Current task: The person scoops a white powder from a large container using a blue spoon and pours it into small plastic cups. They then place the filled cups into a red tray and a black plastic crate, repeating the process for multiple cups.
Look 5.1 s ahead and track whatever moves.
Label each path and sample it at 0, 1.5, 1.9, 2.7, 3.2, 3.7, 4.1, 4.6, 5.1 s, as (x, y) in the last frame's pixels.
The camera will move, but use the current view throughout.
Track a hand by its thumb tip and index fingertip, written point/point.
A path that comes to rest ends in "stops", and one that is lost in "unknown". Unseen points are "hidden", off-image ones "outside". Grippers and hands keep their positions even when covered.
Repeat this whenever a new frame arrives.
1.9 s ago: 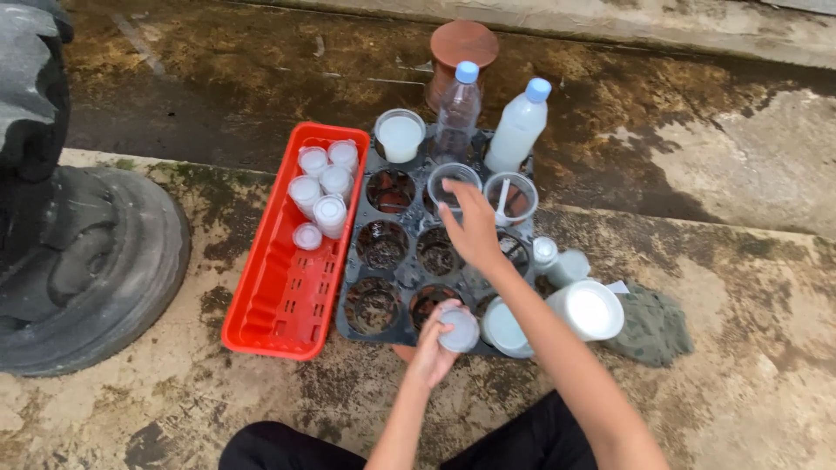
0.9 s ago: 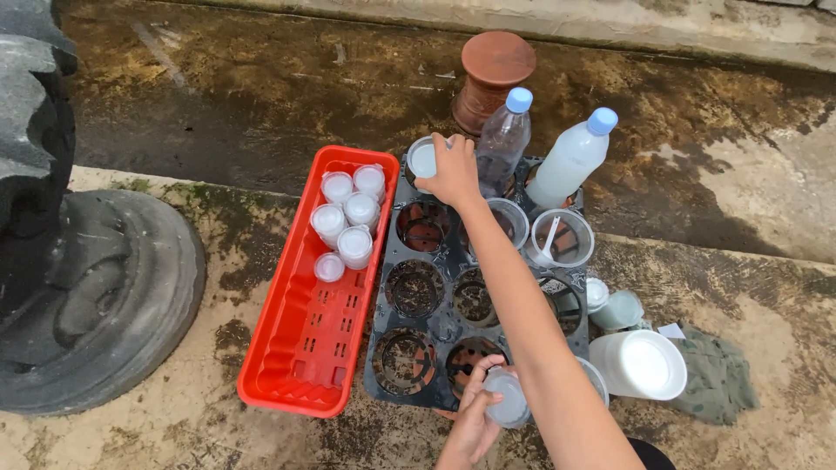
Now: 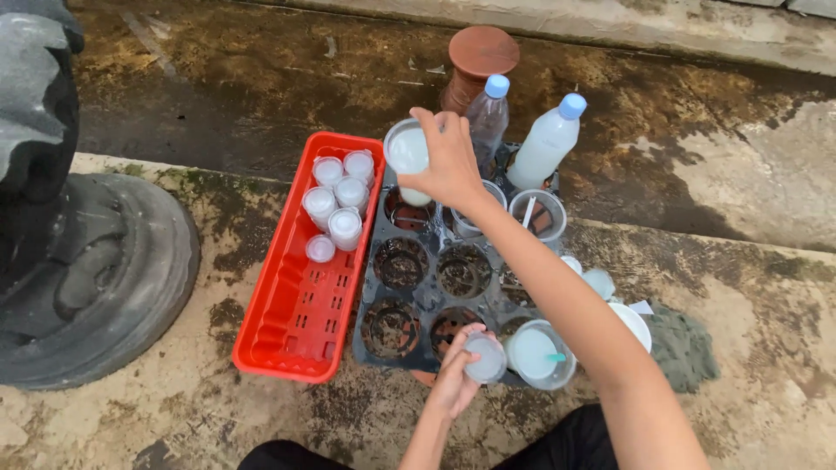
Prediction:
small filled plastic cup with lid: (483, 358) (457, 411) (455, 410) (455, 413) (453, 409) (440, 405) (434, 392) (440, 395) (440, 396)
large clear cup of milky liquid: (411, 157) (386, 328) (386, 326) (386, 326) (391, 327) (393, 337) (385, 327) (386, 325) (445, 276)
left hand: (476, 358)/(481, 327) (450, 412)/(457, 379) (449, 412)/(456, 378) (450, 416)/(456, 382) (447, 411)/(451, 377) (432, 409)/(439, 369) (426, 394)/(437, 362) (433, 394)/(444, 355) (435, 397)/(443, 352)
right hand: (404, 177)/(413, 113) (392, 361)/(379, 297) (392, 359)/(379, 296) (386, 363)/(377, 295) (382, 355)/(382, 295) (435, 370)/(430, 336) (384, 358)/(377, 294) (387, 353)/(380, 290) (442, 300)/(444, 224)

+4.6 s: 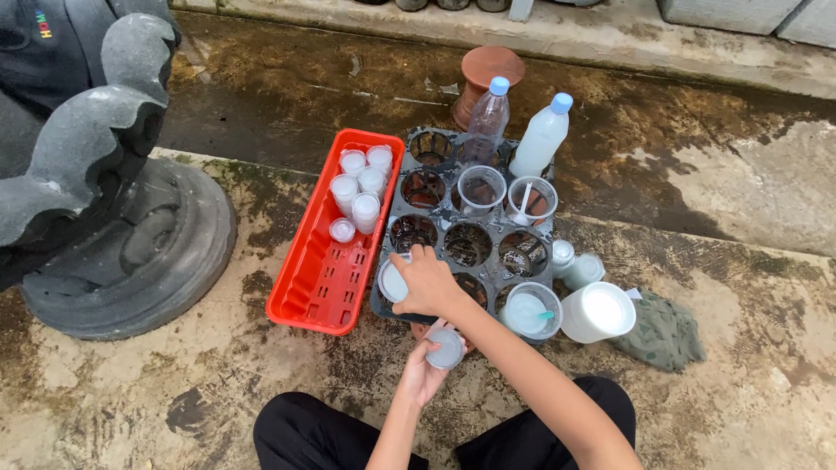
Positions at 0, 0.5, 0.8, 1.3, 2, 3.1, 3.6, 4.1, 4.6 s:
large clear cup of milky liquid: (400, 281) (452, 232) (470, 229) (468, 235) (466, 245) (464, 244) (464, 244) (468, 235) (467, 234)
right hand: (399, 308)/(396, 254) (449, 257)/(453, 193) (463, 251)/(475, 198) (462, 256)/(470, 205) (457, 268)/(464, 214) (462, 273)/(461, 214) (462, 271)/(460, 215) (466, 257)/(463, 207) (469, 256)/(462, 204)

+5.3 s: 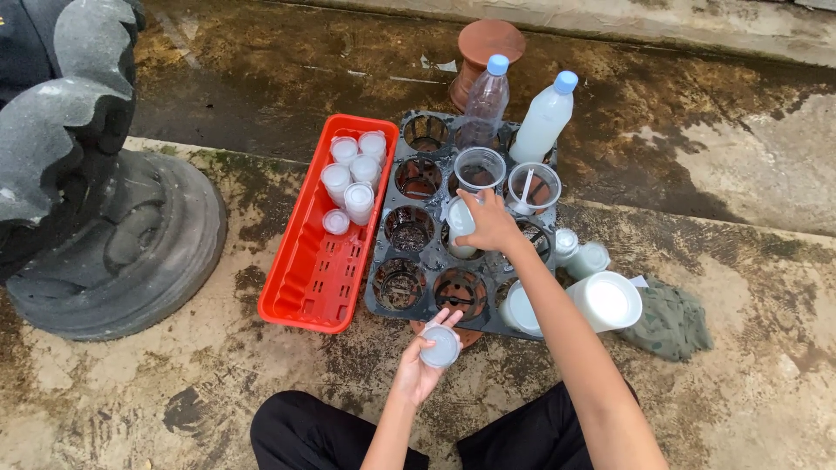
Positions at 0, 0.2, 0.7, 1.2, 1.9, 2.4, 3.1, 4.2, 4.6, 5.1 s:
small filled plastic cup with lid: (439, 346) (439, 347) (438, 345) (411, 335) (320, 260) (328, 214) (334, 209) (333, 216) stops
left hand: (433, 343)/(445, 311) (434, 343)/(445, 311) (434, 341)/(445, 309) (412, 327)/(416, 296) (283, 242)/(295, 233) (303, 241)/(296, 217) (299, 230)/(302, 218) (299, 228)/(299, 218) (298, 228)/(300, 218) (292, 255)/(300, 225)
right hand: (458, 243)/(460, 190) (457, 243)/(460, 189) (465, 257)/(478, 205) (437, 329)/(440, 312) (341, 280)/(348, 261) (341, 234)/(353, 223) (348, 227)/(363, 217) (349, 228)/(356, 227) (354, 241)/(361, 238) (324, 298)/(328, 272)

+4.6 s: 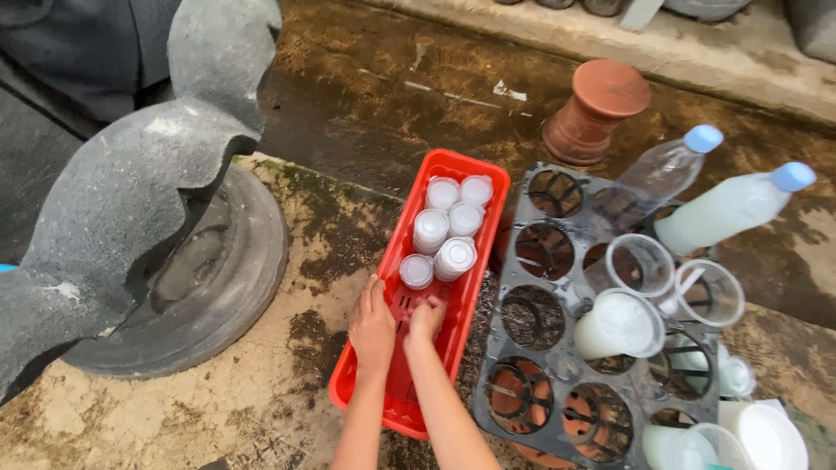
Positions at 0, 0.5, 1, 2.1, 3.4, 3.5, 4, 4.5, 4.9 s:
small clear plastic cup: hidden hidden hidden hidden hidden hidden (783, 358) (783, 407) outside
left hand: (379, 294)/(383, 283) (365, 322)/(380, 288) (535, 353)/(542, 318) (702, 404)/(687, 372) (696, 407)/(643, 369) (697, 407)/(643, 369) (730, 439)/(690, 393) (759, 466)/(711, 406) (670, 449)/(655, 430)
right hand: (422, 298)/(428, 295) (412, 399)/(421, 368) outside/(774, 458) (689, 364)/(684, 352) (670, 355)/(670, 351) (678, 353)/(678, 350) (776, 382)/(766, 378) (786, 443)/(779, 429) (658, 427)/(657, 420)

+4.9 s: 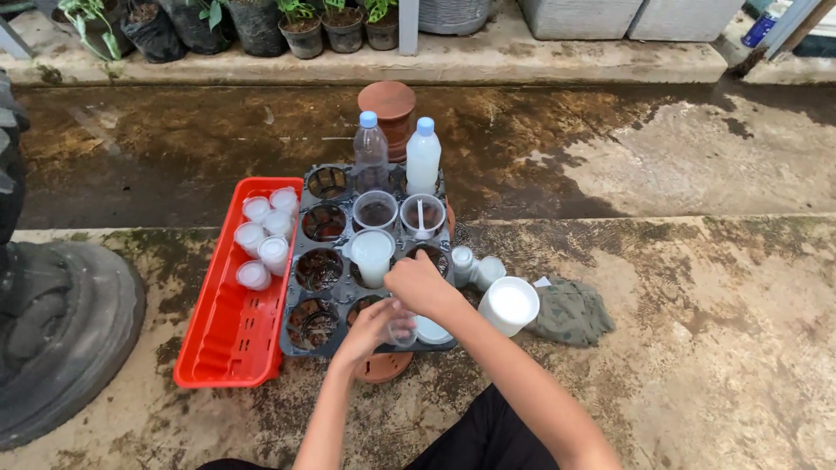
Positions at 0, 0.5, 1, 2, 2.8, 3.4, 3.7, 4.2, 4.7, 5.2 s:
small clear plastic cup: (400, 329) (385, 321) (392, 318) (388, 315) (388, 319) (385, 309) (400, 301) (403, 298) (401, 300) (398, 303)
turquoise plastic spoon: hidden hidden hidden (447, 316) (442, 315) (448, 307) (437, 296) (435, 285) (451, 313) (448, 314)
left hand: (398, 302)/(407, 300) (371, 302)/(388, 297) (379, 300)/(395, 294) (374, 297)/(392, 290) (377, 297)/(395, 292) (370, 287)/(388, 281) (384, 278)/(404, 276) (387, 275)/(407, 273) (383, 276)/(404, 275) (377, 282)/(400, 279)
right hand: (405, 296)/(402, 291) (447, 314)/(444, 310) (453, 305)/(452, 320) (461, 317)/(454, 318) (476, 329)/(466, 325) (487, 320)/(479, 315) (479, 304)/(471, 300) (461, 306)/(452, 305) (483, 320)/(477, 316) (484, 320)/(478, 315)

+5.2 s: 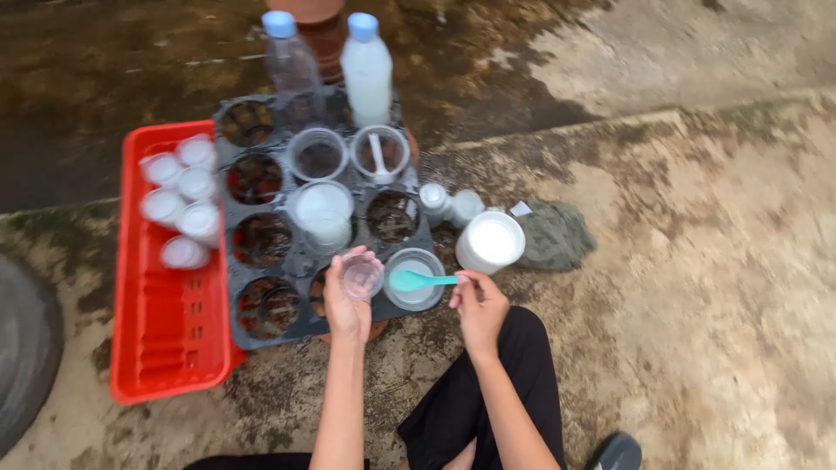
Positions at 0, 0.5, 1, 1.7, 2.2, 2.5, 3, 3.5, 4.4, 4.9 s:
small clear plastic cup: (362, 275) (349, 288) (359, 289) stops
turquoise plastic spoon: (421, 281) (422, 270) (379, 287) (414, 271) (411, 278) (416, 272) (412, 273) (382, 279) (417, 277) (417, 273)
left hand: (332, 256)/(359, 247) (323, 272)/(346, 260) (331, 272)/(352, 259) stops
right hand: (461, 279)/(454, 274) (472, 267)/(467, 263) (422, 275)/(413, 275) (463, 271)/(454, 271) (448, 272)/(441, 272) (461, 264)/(452, 261) (460, 261)/(452, 258) (425, 262)/(416, 264) (457, 268)/(450, 267) (459, 265)/(450, 262)

